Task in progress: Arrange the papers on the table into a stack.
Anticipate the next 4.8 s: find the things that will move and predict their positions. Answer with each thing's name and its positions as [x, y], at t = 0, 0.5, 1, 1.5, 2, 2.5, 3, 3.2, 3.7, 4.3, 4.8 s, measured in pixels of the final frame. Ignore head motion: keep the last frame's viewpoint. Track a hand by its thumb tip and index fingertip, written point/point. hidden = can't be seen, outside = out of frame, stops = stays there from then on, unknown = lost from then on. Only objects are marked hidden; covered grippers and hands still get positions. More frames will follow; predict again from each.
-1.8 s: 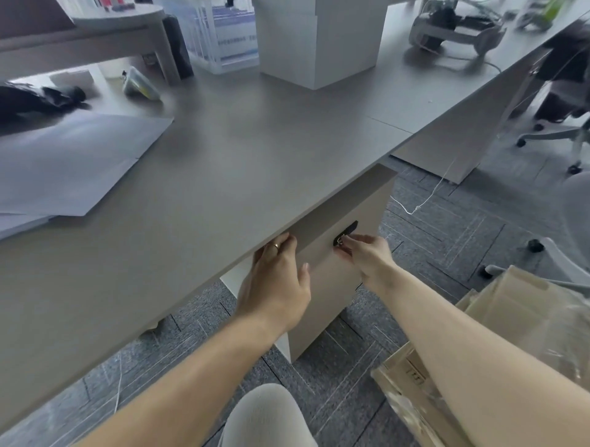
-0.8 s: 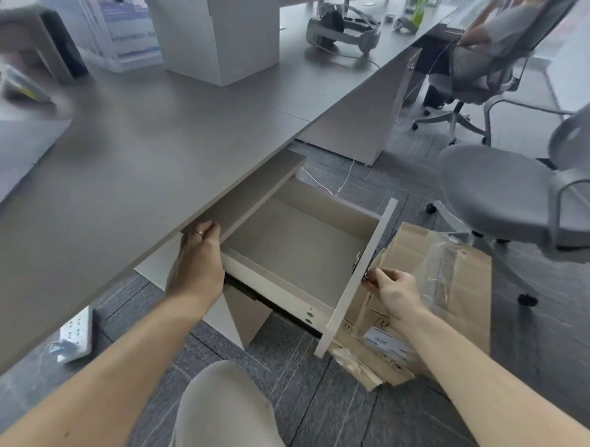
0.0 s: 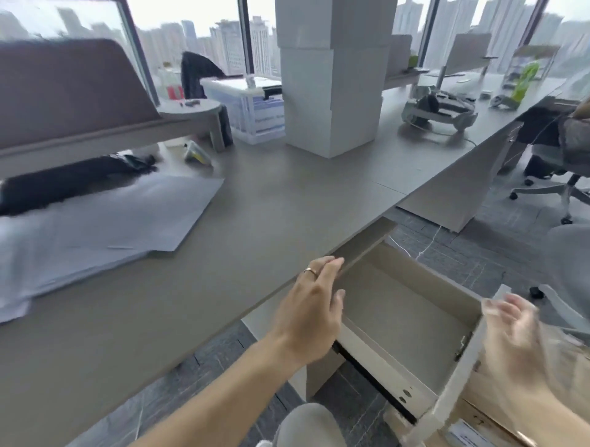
stack of white papers: [115, 226] [115, 226] [121, 233] [101, 235] outside outside outside outside outside outside outside
left hand: [340, 286]/[341, 252] [33, 266]/[17, 240] [12, 243]/outside [34, 251]/[26, 237] outside outside outside outside outside outside outside
right hand: [489, 298]/[498, 291] [177, 221]/[200, 212] [153, 234]/[183, 195] [119, 239]/[140, 202] outside/[21, 260] outside outside outside outside outside outside

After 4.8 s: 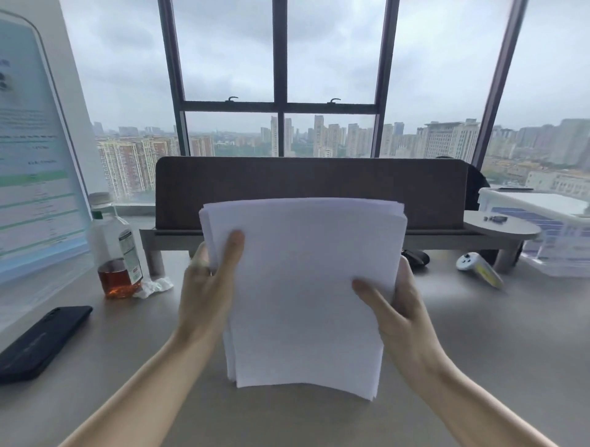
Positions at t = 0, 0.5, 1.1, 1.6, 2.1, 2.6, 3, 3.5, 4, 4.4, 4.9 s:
stack of white papers: [304, 293] [304, 288] [304, 300] [304, 293] [300, 282] [298, 286] [297, 286] [297, 285] [321, 265] [525, 310] hidden
left hand: [238, 230]/[249, 233] [241, 261]/[240, 245] [326, 226]/[351, 180] [257, 282]/[259, 256] [241, 284]/[251, 258] [242, 299]/[253, 283] [245, 301]/[252, 280] [244, 307]/[258, 285] [261, 286]/[273, 265] [452, 307]/[470, 291] outside
right hand: [357, 282]/[363, 261] [352, 292]/[349, 281] [343, 306]/[337, 287] [360, 298]/[353, 290] [355, 282]/[354, 289] [352, 302]/[353, 315] [350, 304]/[348, 308] [350, 305]/[349, 313] [379, 292]/[383, 305] outside unknown

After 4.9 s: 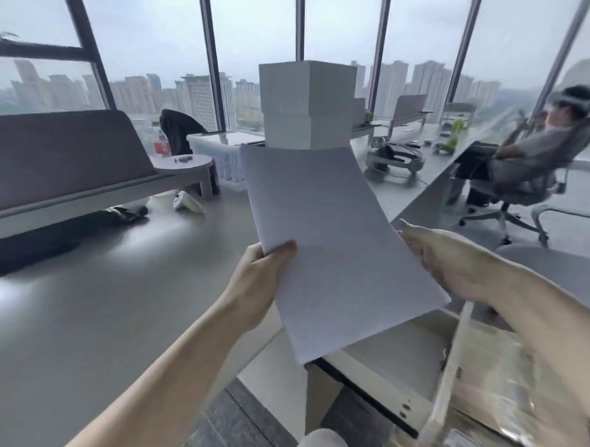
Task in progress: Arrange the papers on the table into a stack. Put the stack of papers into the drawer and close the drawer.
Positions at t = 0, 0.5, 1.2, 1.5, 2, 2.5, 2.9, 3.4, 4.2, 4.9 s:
grey wooden drawer with black lock: [401, 369] [401, 369] [401, 369] [401, 369] [401, 369] [401, 369] [401, 369] [397, 348] [354, 303] [348, 302]
stack of white papers: [332, 253] [409, 281] [416, 319] [381, 314] [372, 333] [374, 338] [375, 334] [380, 332] hidden hidden
left hand: [291, 251]/[305, 249] [384, 288]/[388, 290] [348, 312]/[329, 290] [342, 317]/[329, 290] [343, 322]/[330, 294] [342, 325]/[329, 297] [341, 324]/[329, 296] [346, 326]/[330, 295] [343, 330]/[331, 298] [328, 336]/[327, 309]
right hand: [395, 224]/[379, 242] [444, 310]/[444, 305] [445, 340]/[449, 333] [404, 333]/[403, 324] [391, 347]/[393, 342] [396, 343]/[416, 353] [393, 327]/[414, 337] [439, 328]/[444, 339] [372, 282]/[358, 289] [365, 272]/[347, 283]

